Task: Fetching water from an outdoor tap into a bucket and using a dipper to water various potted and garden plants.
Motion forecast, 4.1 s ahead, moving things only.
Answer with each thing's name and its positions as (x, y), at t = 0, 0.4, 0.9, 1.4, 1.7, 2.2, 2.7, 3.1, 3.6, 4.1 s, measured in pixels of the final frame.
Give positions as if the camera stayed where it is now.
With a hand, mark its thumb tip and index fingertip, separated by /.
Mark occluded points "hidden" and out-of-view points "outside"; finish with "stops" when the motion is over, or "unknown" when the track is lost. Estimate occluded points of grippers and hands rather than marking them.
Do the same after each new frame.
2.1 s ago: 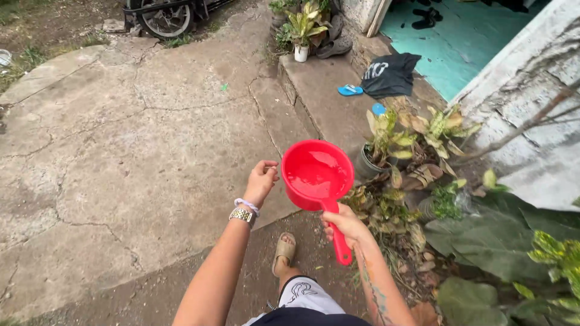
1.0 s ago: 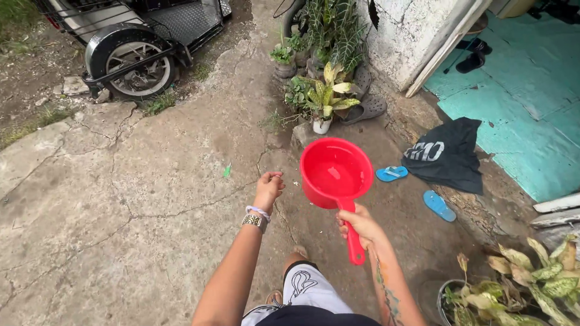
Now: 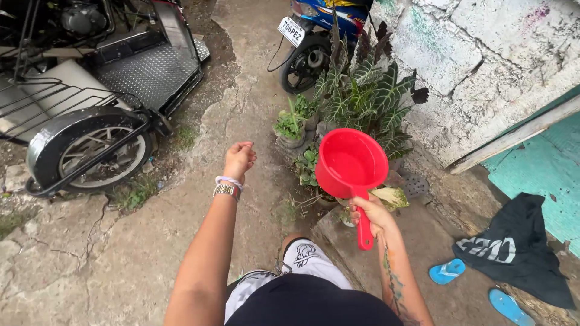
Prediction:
red plastic dipper: (352, 168) (331, 115) (324, 61) (324, 51) (324, 51) (325, 48) (323, 47) (327, 47) (335, 37) (348, 13)
left hand: (250, 147)/(253, 145) (274, 91)/(276, 89) (306, 83)/(307, 87) (312, 83)/(310, 84) (315, 85)/(315, 89) (316, 92)/(312, 91) (316, 91)/(312, 92) (320, 78)/(316, 79) (330, 55)/(324, 57) (335, 58)/(335, 56)
right hand: (350, 200)/(351, 200) (326, 136)/(329, 136) (312, 85)/(317, 86) (303, 68)/(308, 70) (301, 66)/(307, 69) (302, 64)/(308, 66) (301, 62)/(307, 66) (304, 62)/(309, 65) (314, 56)/(320, 58) (326, 33)/(333, 35)

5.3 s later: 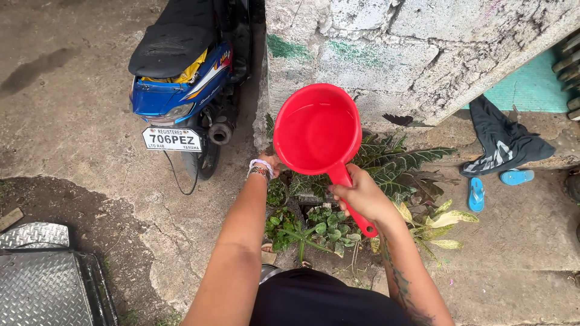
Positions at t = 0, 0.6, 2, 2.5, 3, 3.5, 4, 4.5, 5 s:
red plastic dipper: (319, 136) (374, 128) (435, 98) (453, 89) (454, 82) (461, 50) (450, 72) (454, 45) (467, 70)
left hand: (280, 150)/(277, 155) (252, 123)/(249, 125) (357, 95)/(361, 102) (361, 101)/(366, 100) (363, 89)/(362, 96) (361, 88)/(354, 97) (359, 66)/(356, 71) (354, 76)/(355, 75) (367, 91)/(366, 92)
right hand: (332, 189)/(332, 177) (384, 181)/(379, 172) (449, 141)/(443, 140) (467, 135)/(459, 134) (468, 126)/(461, 129) (461, 103)/(458, 104) (456, 105)/(454, 113) (465, 89)/(461, 91) (470, 119)/(466, 116)

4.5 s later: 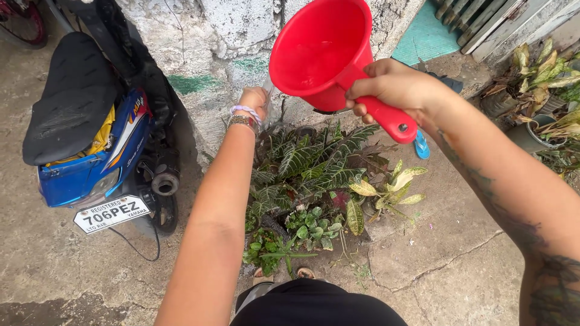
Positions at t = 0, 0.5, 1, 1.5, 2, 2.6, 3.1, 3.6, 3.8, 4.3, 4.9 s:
red plastic dipper: (325, 59) (347, 77) (356, 71) (354, 76) (346, 87) (371, 121) (414, 185) (421, 211) (413, 216) (395, 212) (375, 209)
left hand: (263, 96)/(264, 94) (282, 105)/(282, 106) (295, 113)/(300, 114) (303, 125)/(302, 132) (297, 112)/(294, 123) (295, 120)/(291, 120) (340, 174)/(337, 184) (326, 187)/(330, 192) (321, 189)/(326, 187) (312, 195)/(319, 197) (314, 198)/(318, 198)
right hand: (351, 97)/(350, 97) (367, 121)/(364, 117) (383, 119)/(379, 114) (379, 131)/(380, 125) (381, 120)/(374, 119) (401, 175)/(393, 177) (425, 257)/(427, 244) (454, 269)/(445, 256) (445, 276)/(434, 262) (418, 265)/(415, 248) (404, 264)/(406, 244)

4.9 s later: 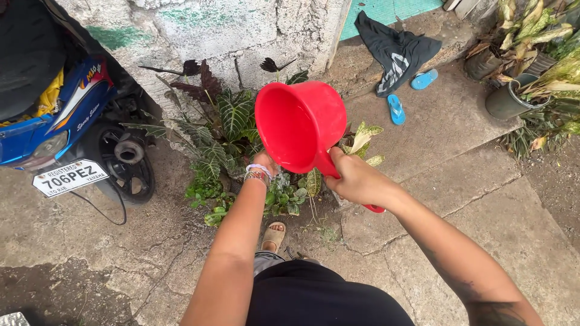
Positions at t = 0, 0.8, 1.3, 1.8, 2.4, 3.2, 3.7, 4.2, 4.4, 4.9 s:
red plastic dipper: (302, 129) (298, 124) (289, 116) (321, 19) outside outside (493, 64) outside outside outside
left hand: (276, 145)/(280, 146) (270, 148)/(273, 149) (252, 145)/(260, 151) (282, 61)/(292, 64) (302, 38)/(309, 41) (302, 48)/(294, 53) (393, 122)/(393, 115) (563, 296)/(577, 287) outside outside
right hand: (328, 181)/(334, 164) (325, 179)/(329, 165) (324, 165)/(327, 153) (341, 97)/(342, 82) (349, 43)/(359, 25) (352, 34)/(358, 17) (456, 133)/(468, 130) outside outside outside

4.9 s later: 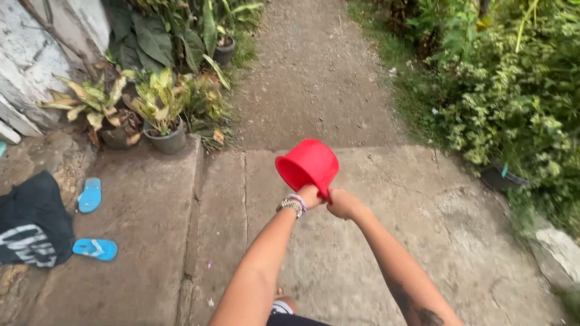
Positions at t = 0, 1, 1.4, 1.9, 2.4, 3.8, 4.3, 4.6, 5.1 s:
red plastic dipper: (309, 168) (318, 38) (311, 12) outside outside outside outside outside outside
left hand: (328, 206)/(326, 198) (322, 65)/(320, 61) (311, 36)/(309, 34) (304, 10)/(303, 7) outside outside outside outside outside
right hand: (331, 208)/(329, 201) (328, 59)/(328, 56) (315, 30)/(317, 29) (307, 5)/(308, 5) outside outside outside outside outside

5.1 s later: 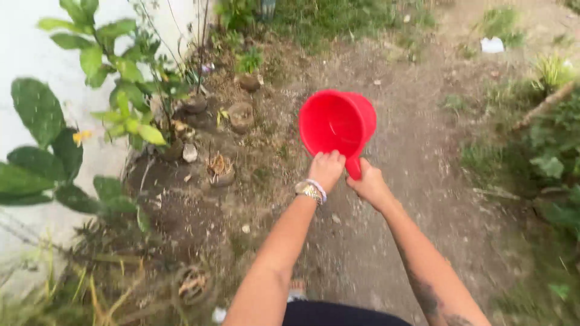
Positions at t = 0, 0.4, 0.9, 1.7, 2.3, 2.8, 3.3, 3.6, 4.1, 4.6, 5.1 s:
red plastic dipper: (338, 127) (330, 77) (319, 26) outside outside outside outside outside outside (266, 8) outside
left hand: (338, 165)/(338, 161) (331, 102)/(331, 100) (321, 47)/(321, 45) outside outside outside outside outside outside (274, 1)/(272, 3) outside
right hand: (346, 177)/(353, 166) (337, 107)/(342, 100) (328, 48)/(332, 43) outside outside outside outside outside outside (273, 10)/(274, 10) outside

